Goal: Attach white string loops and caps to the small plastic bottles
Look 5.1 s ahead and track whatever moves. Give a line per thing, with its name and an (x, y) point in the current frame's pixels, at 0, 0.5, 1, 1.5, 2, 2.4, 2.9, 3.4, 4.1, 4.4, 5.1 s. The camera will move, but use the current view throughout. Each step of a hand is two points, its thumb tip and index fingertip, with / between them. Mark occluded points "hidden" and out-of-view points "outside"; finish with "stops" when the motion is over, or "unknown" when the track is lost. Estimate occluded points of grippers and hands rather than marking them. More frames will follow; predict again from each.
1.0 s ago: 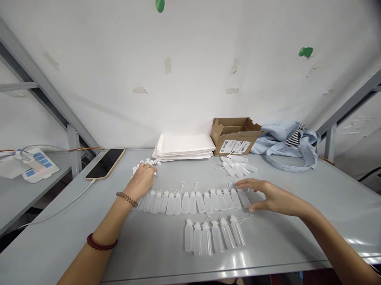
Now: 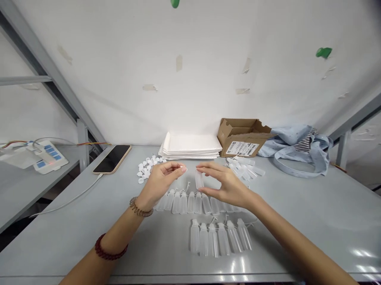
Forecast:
small translucent plastic bottle: (199, 181) (193, 194) (195, 192) (197, 190) (199, 199) (198, 199) (197, 196) (202, 186) (200, 190) (200, 190) (219, 165)
small white bottle cap: (184, 168) (190, 178) (190, 178) (193, 179) (192, 185) (192, 186) (192, 187) (195, 179) (195, 185) (195, 187) (215, 160)
left hand: (186, 168)/(186, 169) (194, 175)/(189, 187) (191, 173)/(186, 184) (195, 179)/(197, 179) (192, 185)/(198, 177) (195, 186)/(195, 184) (194, 186)/(195, 181) (194, 177)/(191, 171) (196, 182)/(189, 192) (196, 182)/(191, 195) (174, 167)/(175, 173)
right hand: (201, 190)/(194, 170) (197, 204)/(190, 185) (200, 198)/(188, 188) (198, 195)/(199, 198) (202, 196)/(209, 193) (200, 198)/(209, 195) (197, 197)/(210, 198) (201, 190)/(213, 193) (200, 194)/(214, 198) (203, 197)/(209, 204) (217, 169)/(227, 174)

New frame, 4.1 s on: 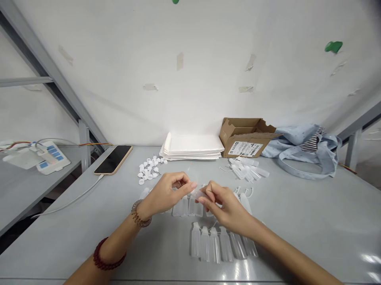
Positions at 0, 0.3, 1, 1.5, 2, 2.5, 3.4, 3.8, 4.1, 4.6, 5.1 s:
small translucent plastic bottle: (201, 192) (200, 192) (221, 167) (233, 164) (230, 169) (225, 169) stops
small translucent plastic bottle: (250, 245) (250, 245) (250, 245) (250, 245) (250, 245) (250, 245) (236, 194) (204, 188) (203, 195) (203, 196) (202, 198)
small white bottle cap: (195, 188) (196, 189) (216, 161) (229, 161) (225, 164) (220, 165) stops
small white bottle cap: hidden hidden hidden hidden (166, 170) (165, 163) (179, 168) (189, 174) (195, 180) stops
left hand: (196, 185)/(190, 194) (197, 185)/(192, 198) (174, 168)/(176, 174) (157, 170)/(162, 168) (166, 172)/(170, 170) (168, 165)/(166, 163) (181, 168)/(180, 170) (190, 176)/(194, 174) (194, 180)/(199, 181) (192, 174)/(193, 185) (193, 175)/(193, 186)
right hand: (201, 197)/(215, 201) (204, 200)/(211, 208) (219, 170)/(229, 176) (231, 167)/(234, 169) (228, 166)/(234, 168) (248, 228)/(243, 214) (235, 209)/(226, 176) (205, 195)/(198, 175) (204, 206)/(198, 179) (207, 213)/(198, 183) (205, 217)/(197, 186)

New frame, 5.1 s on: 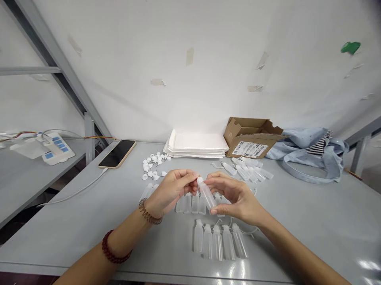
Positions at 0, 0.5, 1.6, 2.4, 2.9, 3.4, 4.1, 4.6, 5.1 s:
small translucent plastic bottle: (208, 196) (206, 194) (206, 196) (209, 185) (211, 189) (209, 191) (211, 190) (239, 163) (244, 170)
small white bottle cap: (200, 180) (199, 180) (200, 186) (202, 179) (202, 184) (202, 187) (202, 186) (235, 159) (236, 162)
left hand: (199, 173)/(199, 184) (199, 173)/(200, 179) (204, 183)/(205, 179) (204, 178)/(198, 186) (203, 183)/(202, 191) (204, 184)/(200, 192) (205, 187)/(207, 190) (177, 163)/(177, 162) (163, 171)/(167, 167)
right hand: (211, 214)/(204, 184) (209, 207)/(202, 203) (208, 203)/(220, 197) (212, 193)/(220, 200) (213, 195)/(229, 202) (210, 195)/(229, 201) (213, 194)/(230, 194) (236, 164)/(243, 166) (245, 161)/(252, 166)

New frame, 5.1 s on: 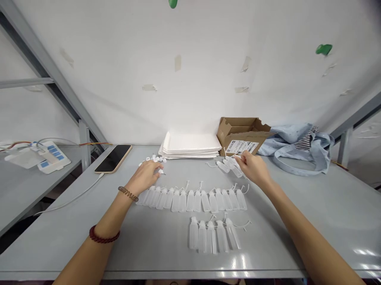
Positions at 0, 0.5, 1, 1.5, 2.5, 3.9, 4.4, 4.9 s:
small translucent plastic bottle: (233, 234) (233, 234) (234, 236) (223, 176) (199, 190) (205, 188) stops
small white bottle cap: hidden (163, 173) (162, 173) (171, 165) (193, 176) (196, 184) (196, 186) (197, 187)
left hand: (158, 173)/(162, 169) (160, 174)/(164, 175) (159, 174)/(163, 177) (172, 164)/(172, 165) (193, 172)/(195, 181) (195, 179)/(191, 186) (198, 187)/(200, 187) (198, 183)/(190, 197)
right hand: (237, 158)/(243, 163) (237, 228)/(231, 208) (240, 250)/(225, 218) (223, 189)/(219, 163) (203, 203)/(196, 179) (202, 191)/(199, 179) (206, 183)/(199, 180) (203, 195)/(199, 183)

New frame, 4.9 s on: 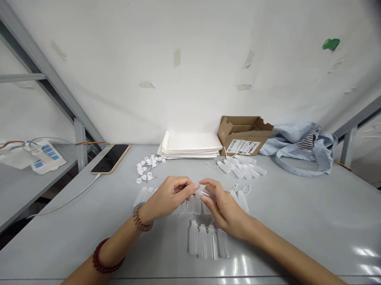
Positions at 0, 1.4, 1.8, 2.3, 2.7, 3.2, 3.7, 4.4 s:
small translucent plastic bottle: (204, 192) (235, 161) (238, 164) (240, 165) (240, 166) (240, 166) hidden hidden
small translucent plastic bottle: (223, 243) (223, 243) (223, 243) (223, 243) (223, 243) (223, 241) (240, 198) (199, 188)
small white bottle cap: (197, 189) (228, 152) (230, 159) (234, 158) hidden hidden hidden hidden
small white bottle cap: hidden hidden hidden (151, 176) (151, 176) (155, 176) (161, 167) (187, 169)
left hand: (198, 185)/(190, 200) (184, 169)/(184, 174) (167, 160)/(166, 164) (148, 177)/(150, 176) (149, 177)/(150, 178) (153, 178)/(153, 180) (163, 169)/(161, 170) (187, 169)/(187, 168)
right hand: (204, 197)/(199, 185) (235, 159)/(235, 167) (241, 160)/(243, 162) (240, 158)/(239, 158) (230, 212)/(224, 203) (228, 260)/(216, 226) (242, 215)/(236, 180) (202, 196)/(195, 184)

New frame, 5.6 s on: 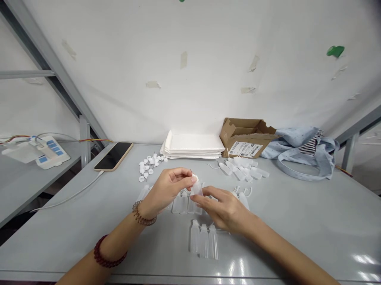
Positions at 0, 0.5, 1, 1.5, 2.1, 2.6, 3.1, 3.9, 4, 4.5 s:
small translucent plastic bottle: (197, 188) (202, 185) (205, 192) (205, 192) (206, 189) (206, 191) (220, 166) (243, 164) stops
small white bottle cap: (195, 178) (194, 181) (195, 185) (196, 187) (195, 184) (197, 186) (214, 162) (236, 160) (236, 161) hidden
left hand: (197, 177)/(196, 181) (197, 180)/(195, 184) (194, 185)/(197, 181) (198, 180)/(186, 194) (196, 178)/(189, 191) (199, 183)/(197, 191) (188, 170)/(188, 167) (153, 172)/(154, 171) (154, 172)/(155, 172) (155, 169)/(159, 166)
right hand: (209, 200)/(193, 199) (219, 193)/(205, 195) (209, 192)/(209, 197) (206, 198)/(200, 190) (207, 194)/(203, 185) (208, 189)/(198, 188) (224, 168)/(219, 168) (240, 160)/(241, 159) (240, 160)/(241, 160) (216, 255)/(209, 227)

